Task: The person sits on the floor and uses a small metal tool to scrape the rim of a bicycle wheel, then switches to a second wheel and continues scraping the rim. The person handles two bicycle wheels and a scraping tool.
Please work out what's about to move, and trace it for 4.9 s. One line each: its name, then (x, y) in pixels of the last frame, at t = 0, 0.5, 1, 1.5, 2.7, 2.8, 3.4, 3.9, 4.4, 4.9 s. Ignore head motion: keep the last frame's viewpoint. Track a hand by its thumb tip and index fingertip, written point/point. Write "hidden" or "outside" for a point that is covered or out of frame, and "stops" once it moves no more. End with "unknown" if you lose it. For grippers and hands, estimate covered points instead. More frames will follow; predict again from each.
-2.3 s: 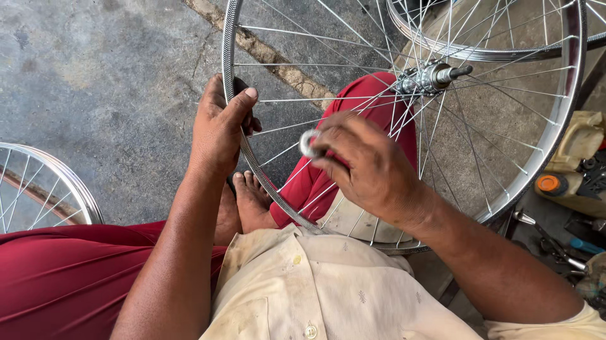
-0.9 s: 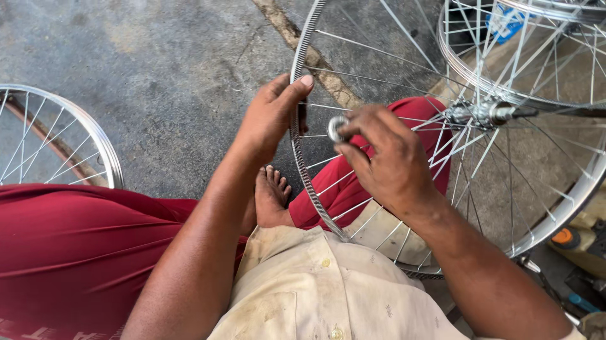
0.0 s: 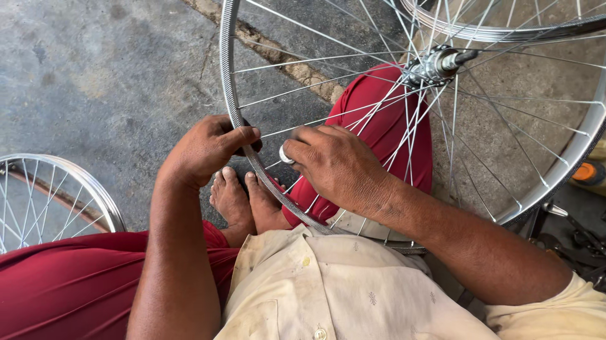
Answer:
small round metal spoke wrench: (288, 153) (279, 162) (283, 161) (285, 163) (308, 199) (307, 198) (299, 170) (293, 176) (302, 177) (297, 181)
left hand: (253, 132)/(254, 140) (260, 132)/(261, 140) (261, 132)/(264, 139) (264, 133)/(265, 141) (262, 103)/(253, 90) (263, 102)/(254, 90) (248, 71)/(263, 88) (236, 68)/(265, 87) (244, 68)/(266, 91) (247, 70)/(264, 94)
right hand: (294, 168)/(292, 154) (282, 164)/(286, 154) (290, 173)/(292, 150) (290, 177)/(290, 147) (319, 213)/(309, 188) (319, 205)/(314, 188) (308, 172)/(301, 157) (297, 187)/(294, 162) (310, 196)/(309, 177) (306, 198)/(300, 175)

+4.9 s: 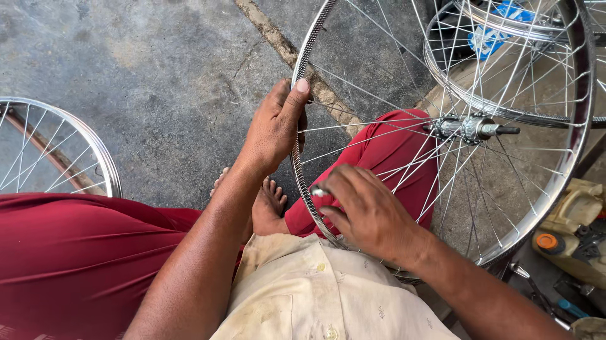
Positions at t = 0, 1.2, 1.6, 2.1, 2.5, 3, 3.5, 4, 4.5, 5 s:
small round metal spoke wrench: (320, 192) (320, 203) (320, 177) (308, 187) (309, 187) (306, 190) (312, 186) (312, 187) (309, 186) (339, 160)
left hand: (302, 83)/(304, 108) (306, 92)/(298, 107) (309, 99)/(294, 107) (310, 100)/(293, 108) (310, 102)/(296, 107) (311, 101)/(295, 109) (311, 102)/(294, 109) (314, 103)/(296, 110) (300, 87)/(298, 113) (305, 81)/(305, 113)
right hand: (323, 210)/(325, 187) (327, 220)/(322, 206) (326, 190)/(323, 177) (312, 188)/(306, 173) (314, 188)/(313, 174) (309, 187)/(316, 176) (309, 195)/(309, 177) (321, 194)/(310, 171) (319, 196)/(317, 175) (340, 173)/(340, 164)

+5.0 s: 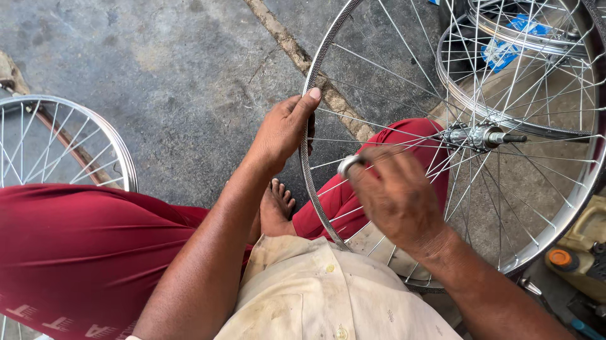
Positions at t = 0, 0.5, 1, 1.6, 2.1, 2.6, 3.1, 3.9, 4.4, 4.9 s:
small round metal spoke wrench: (348, 165) (324, 181) (327, 184) (327, 172) (318, 193) (321, 195) (316, 203) stops
left hand: (318, 88)/(316, 119) (323, 113)/(312, 138) (323, 115)/(318, 134) (311, 119)/(300, 120) (310, 129)/(299, 131) (315, 107)/(305, 133) (319, 110)/(306, 134) stops
right hand: (349, 177)/(349, 169) (327, 176)/(326, 167) (332, 191)/(329, 167) (337, 183)/(336, 172) (324, 204)/(323, 189) (323, 211)/(324, 189) (322, 208)/(322, 192) (324, 208)/(319, 181) (326, 207)/(323, 186) (320, 209)/(317, 185)

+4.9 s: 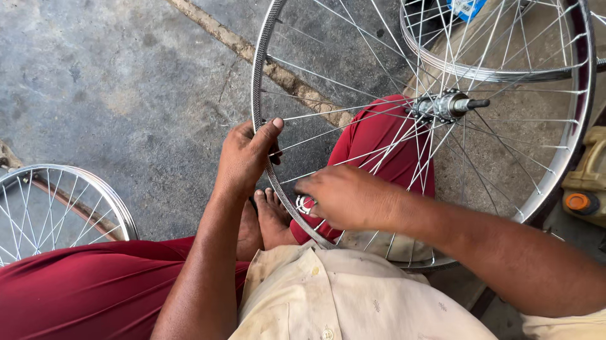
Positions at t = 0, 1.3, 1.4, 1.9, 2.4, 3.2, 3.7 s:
small round metal spoke wrench: (305, 203) (305, 203) (304, 205) (323, 220) (342, 177) (316, 199) (320, 198)
left hand: (280, 119)/(275, 141) (280, 120)/(276, 142) (282, 121)/(278, 141) (285, 115)/(274, 117) (289, 117)/(276, 116) (294, 117)/(282, 116) (297, 117)/(284, 117)
right hand: (310, 213)/(301, 189) (308, 213)/(307, 196) (312, 211)/(309, 199) (335, 232)/(327, 219) (358, 190)/(340, 172) (321, 208)/(315, 179) (326, 200)/(321, 182)

